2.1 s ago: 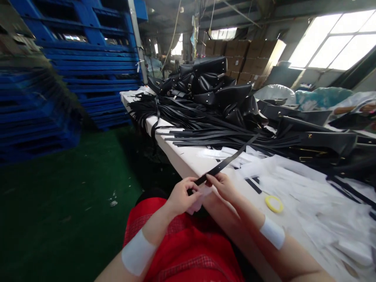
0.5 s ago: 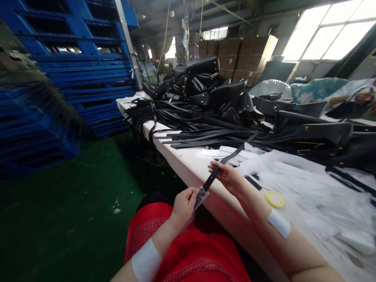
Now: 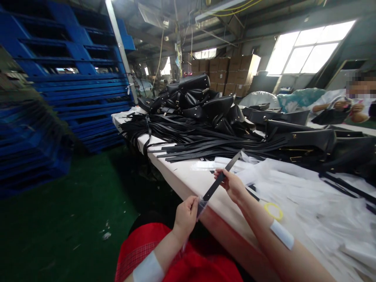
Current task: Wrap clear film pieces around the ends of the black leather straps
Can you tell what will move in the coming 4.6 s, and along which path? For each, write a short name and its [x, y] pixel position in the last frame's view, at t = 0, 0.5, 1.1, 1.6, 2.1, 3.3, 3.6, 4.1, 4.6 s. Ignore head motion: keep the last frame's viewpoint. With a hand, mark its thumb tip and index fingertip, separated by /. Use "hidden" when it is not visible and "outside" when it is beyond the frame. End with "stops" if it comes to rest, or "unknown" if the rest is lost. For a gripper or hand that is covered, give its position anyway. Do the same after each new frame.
black leather strap: [216, 183] [216, 172] [210, 165] [217, 172] outside hidden hidden hidden hidden
clear film sleeve: [199, 211] [197, 197] [195, 197] [228, 216] outside hidden hidden hidden hidden
clear film sleeve: hidden hidden hidden hidden hidden hidden [242, 177] [229, 182] [219, 200]
left hand: [198, 197]/[201, 206] [196, 184]/[199, 193] [204, 158]/[209, 162] [219, 152]/[215, 153] unknown
right hand: [219, 171]/[214, 173] [217, 157]/[212, 159] [211, 137]/[198, 149] [268, 281]/[224, 260] unknown

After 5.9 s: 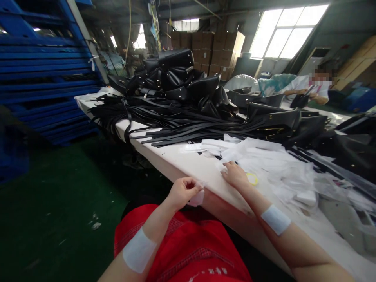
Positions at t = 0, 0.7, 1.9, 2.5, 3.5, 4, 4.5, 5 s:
clear film sleeve: [197, 196] [207, 171] [190, 160] [119, 196] [153, 186] [164, 191] [182, 199] [186, 214]
pair of black leather straps: hidden hidden hidden hidden [192, 140] [192, 154] [206, 160] [205, 162]
left hand: [203, 187]/[199, 190] [215, 171]/[212, 169] [196, 155]/[191, 161] [115, 176]/[111, 182] [154, 179]/[150, 188] [167, 183]/[163, 190] [187, 196]/[183, 198] [192, 214]/[192, 208]
right hand: [222, 171]/[222, 168] [222, 167]/[220, 169] [224, 170]/[221, 172] [223, 169]/[217, 165] [186, 137]/[187, 139] [193, 147]/[191, 148] [205, 164]/[199, 157] [202, 166]/[194, 163]

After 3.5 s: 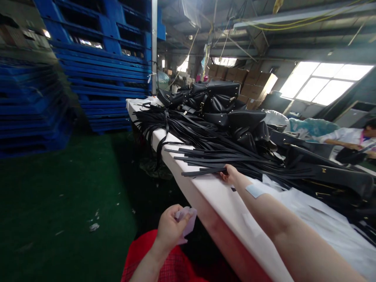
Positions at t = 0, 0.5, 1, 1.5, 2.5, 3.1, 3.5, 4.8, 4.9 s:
clear film sleeve: [187, 221] [201, 234] [223, 257] outside [213, 253] [213, 264] stops
pair of black leather straps: [226, 170] [236, 193] [262, 212] [260, 214] [272, 223] [272, 222] [272, 219] [265, 222] [262, 222]
left hand: [190, 211]/[183, 221] [206, 225]/[199, 231] [229, 254]/[223, 255] outside/[237, 280] [222, 252]/[213, 244] [221, 257]/[213, 254] [223, 262]/[214, 258] [225, 259]/[215, 254] [226, 258]/[216, 253]
right hand: [221, 164]/[220, 167] [241, 186]/[235, 185] [261, 218]/[251, 204] [258, 221]/[245, 210] [274, 220]/[269, 223] [273, 220]/[270, 222] [273, 217]/[270, 219] [262, 224]/[259, 227] [259, 225]/[256, 229]

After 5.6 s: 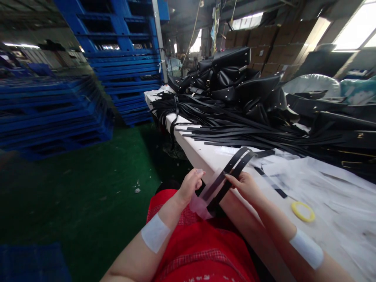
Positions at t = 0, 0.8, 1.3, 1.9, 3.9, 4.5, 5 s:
clear film sleeve: [203, 200] [210, 195] [210, 196] [210, 195] [235, 189] [237, 187] [222, 195]
pair of black leather straps: [233, 169] [242, 164] [260, 165] [247, 168] [254, 169] [261, 162] [277, 145]
left hand: [204, 172]/[205, 176] [220, 191]/[213, 195] [220, 194]/[214, 196] [219, 193]/[214, 201] [241, 180]/[234, 194] [242, 174]/[237, 189] [255, 159]/[249, 173]
right hand: [225, 175]/[225, 183] [234, 175]/[231, 178] [264, 164]/[258, 164] [247, 165]/[242, 168] [269, 150]/[256, 163] [251, 159]/[245, 173] [306, 108]/[264, 123]

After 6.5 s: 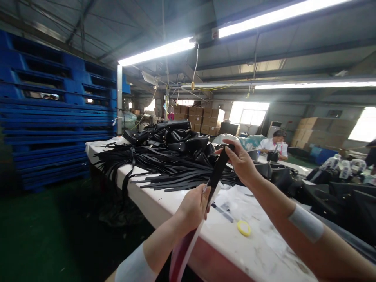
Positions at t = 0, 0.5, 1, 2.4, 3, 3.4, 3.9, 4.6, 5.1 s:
clear film sleeve: [187, 244] [257, 224] [304, 210] hidden hidden hidden hidden hidden hidden
pair of black leather straps: [209, 192] [259, 202] [304, 212] hidden hidden hidden hidden hidden hidden
clear film sleeve: hidden hidden hidden [215, 217] [120, 246] [188, 240] [197, 265] [204, 232] [203, 236]
clear film sleeve: hidden hidden hidden hidden hidden hidden hidden [210, 220] outside

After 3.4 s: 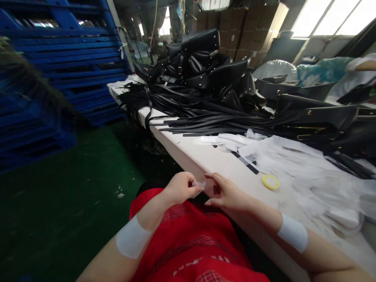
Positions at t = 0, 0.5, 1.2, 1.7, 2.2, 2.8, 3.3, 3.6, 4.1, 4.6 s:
clear film sleeve: [200, 186] [206, 212] [218, 185] [216, 187] [217, 185] [217, 184] [214, 177] [202, 168] [175, 164] [170, 170]
clear film sleeve: hidden hidden [228, 168] [150, 219] [212, 170] [215, 181] [213, 178] [201, 169] [174, 163] [169, 169]
left hand: [203, 186]/[196, 191] [226, 170]/[224, 166] [220, 170]/[220, 170] [169, 197]/[168, 199] [218, 173]/[214, 172] [216, 167]/[209, 169] [218, 177]/[216, 171] [205, 165]/[208, 166] [178, 167]/[180, 172] [173, 169]/[175, 175]
right hand: [207, 204]/[204, 179] [214, 219]/[217, 219] [220, 190]/[220, 198] [216, 186]/[215, 193] [216, 186]/[217, 192] [219, 182]/[219, 189] [214, 179]/[212, 184] [203, 172]/[202, 176] [205, 125]/[204, 128] unknown

